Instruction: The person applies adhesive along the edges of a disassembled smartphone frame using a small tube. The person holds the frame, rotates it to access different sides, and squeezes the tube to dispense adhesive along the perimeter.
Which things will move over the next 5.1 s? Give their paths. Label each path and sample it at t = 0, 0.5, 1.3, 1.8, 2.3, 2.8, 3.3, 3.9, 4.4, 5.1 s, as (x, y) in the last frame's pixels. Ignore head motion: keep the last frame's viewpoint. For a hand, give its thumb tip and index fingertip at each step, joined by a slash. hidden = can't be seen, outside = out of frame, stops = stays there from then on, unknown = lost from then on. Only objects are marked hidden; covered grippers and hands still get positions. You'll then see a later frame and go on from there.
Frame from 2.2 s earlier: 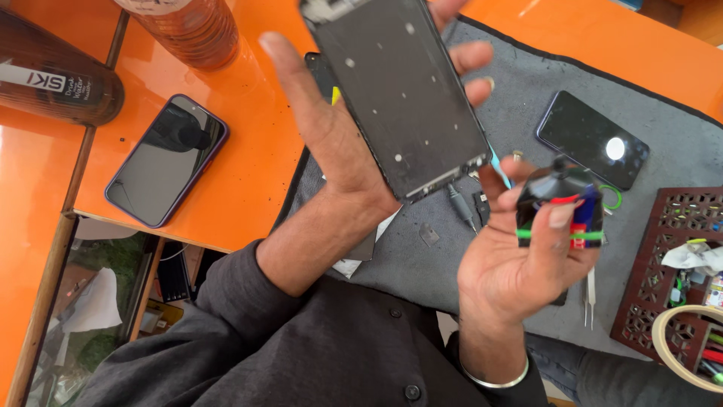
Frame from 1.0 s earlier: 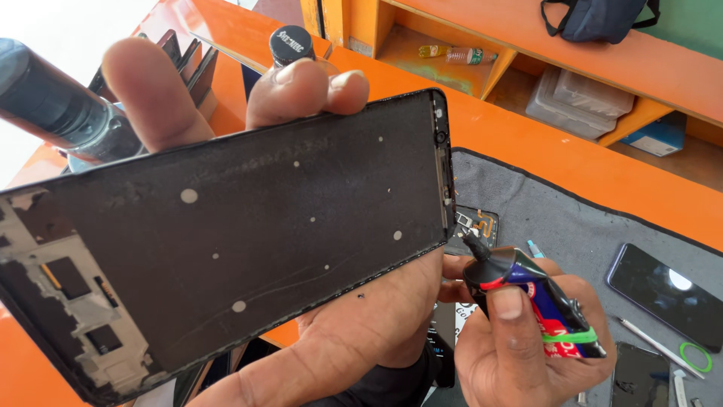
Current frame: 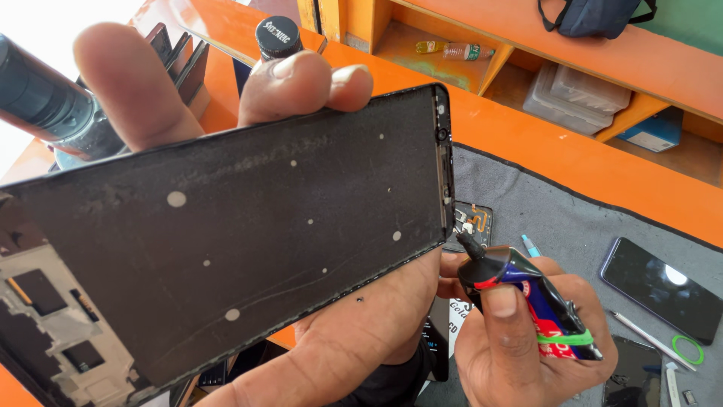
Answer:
black smartphone frame: (224, 243) (224, 243) (224, 239) (225, 238) (222, 239) (293, 152) (482, 143) (529, 168) (545, 166) (561, 192)
red and blue adhesive tube: (529, 300) (527, 300) (527, 303) (526, 303) (524, 302) (574, 342) outside outside outside outside
left hand: (454, 251)/(459, 286) (459, 254)/(463, 292) (459, 256)/(459, 292) (457, 254)/(457, 296) (457, 254)/(460, 295) (186, 232)/(261, 69) (360, 79)/(522, 50) (389, 94)/(598, 103) (418, 73)/(617, 72) (438, 94)/(652, 87)
right hand: (511, 291)/(511, 305) (508, 292)/(510, 303) (507, 294)/(510, 305) (505, 298)/(511, 307) (498, 292)/(506, 303) (601, 359)/(560, 339) outside outside outside outside/(701, 356)

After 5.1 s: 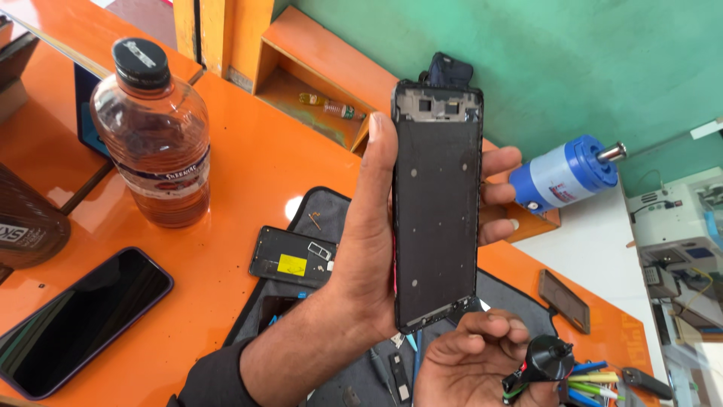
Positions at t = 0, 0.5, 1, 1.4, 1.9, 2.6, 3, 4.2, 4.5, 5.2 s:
black smartphone frame: (437, 203) (445, 209) (468, 224) (506, 263) (514, 267) stops
red and blue adhesive tube: (542, 364) (549, 365) (603, 330) (720, 309) (666, 315) (652, 309) (653, 310) (637, 310) (632, 310) (648, 310)
left hand: (364, 121)/(487, 145) (369, 123)/(515, 157) (403, 125)/(544, 174) (447, 157)/(585, 236) (460, 183)/(578, 240) (467, 191)/(574, 241) (469, 191)/(573, 240) (460, 191)/(565, 239) stops
right hand: (557, 375)/(516, 342) (536, 352)/(520, 350) (630, 330)/(592, 291) (682, 293)/(672, 262) (627, 277)/(626, 246) (608, 276)/(597, 253) (612, 275)/(602, 252) (584, 276)/(580, 257) (583, 273)/(578, 257) (614, 270)/(591, 259)

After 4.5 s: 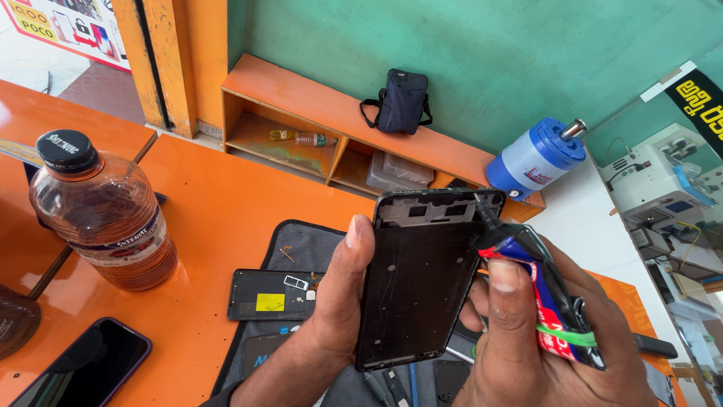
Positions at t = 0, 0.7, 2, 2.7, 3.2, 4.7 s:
black smartphone frame: (420, 280) (422, 280) (393, 263) (269, 338) (204, 366) (298, 361)
red and blue adhesive tube: (542, 292) (548, 290) (580, 308) (435, 365) (414, 351) (414, 351)
replacement LCD screen with flex cable: (263, 352) (263, 352) (263, 352) (263, 352) (263, 352) outside
left hand: (350, 216)/(474, 235) (352, 217)/(475, 240) (318, 206)/(417, 229) (223, 312)/(282, 312) (120, 346)/(215, 314) (282, 332)/(321, 322)
right hand: (492, 266)/(499, 248) (508, 259)/(504, 249) (599, 304)/(573, 293) (429, 368)/(443, 364) (298, 385)/(324, 344) outside/(326, 368)

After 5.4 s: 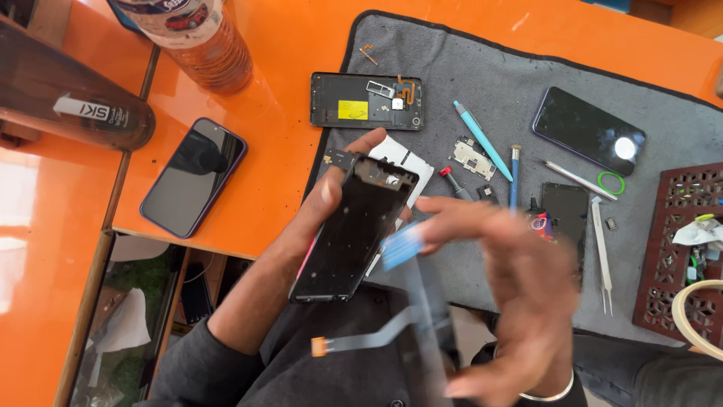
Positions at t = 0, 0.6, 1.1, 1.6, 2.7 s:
black smartphone frame: (352, 230) (362, 260) (379, 220) (387, 219) (378, 196)
replacement LCD screen with flex cable: (427, 328) (606, 199) (529, 211) (518, 225) (467, 241)
left hand: (323, 178)/(383, 138) (385, 207)/(404, 264) (382, 166)/(437, 194) (368, 175)/(433, 204) (352, 172)/(423, 166)
right hand: (455, 378)/(484, 210) (611, 270)/(602, 168) (511, 255)/(547, 169) (487, 266)/(553, 188) (534, 238)/(451, 216)

